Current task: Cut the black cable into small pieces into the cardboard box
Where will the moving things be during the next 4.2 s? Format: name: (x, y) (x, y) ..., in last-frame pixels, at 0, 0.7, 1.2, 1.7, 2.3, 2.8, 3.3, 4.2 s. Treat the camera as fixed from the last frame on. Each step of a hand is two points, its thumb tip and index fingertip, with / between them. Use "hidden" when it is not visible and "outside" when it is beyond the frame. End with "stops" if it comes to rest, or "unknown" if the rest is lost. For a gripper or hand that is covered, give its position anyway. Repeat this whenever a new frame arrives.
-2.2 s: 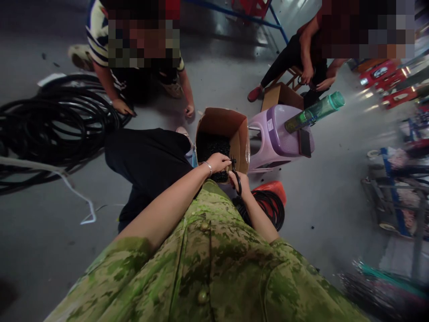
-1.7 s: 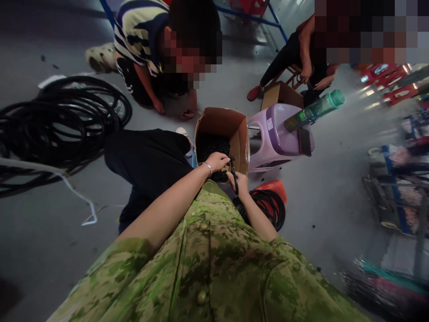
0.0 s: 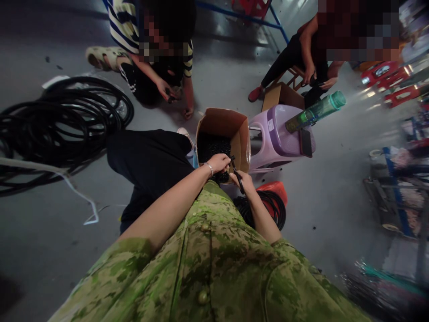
right hand: (230, 174)/(234, 180) (229, 174)/(231, 179) (229, 171)/(231, 182) (228, 175)/(232, 185) (228, 174)/(230, 184) (228, 172)/(227, 182) (225, 177)/(226, 187) (227, 174)/(229, 184)

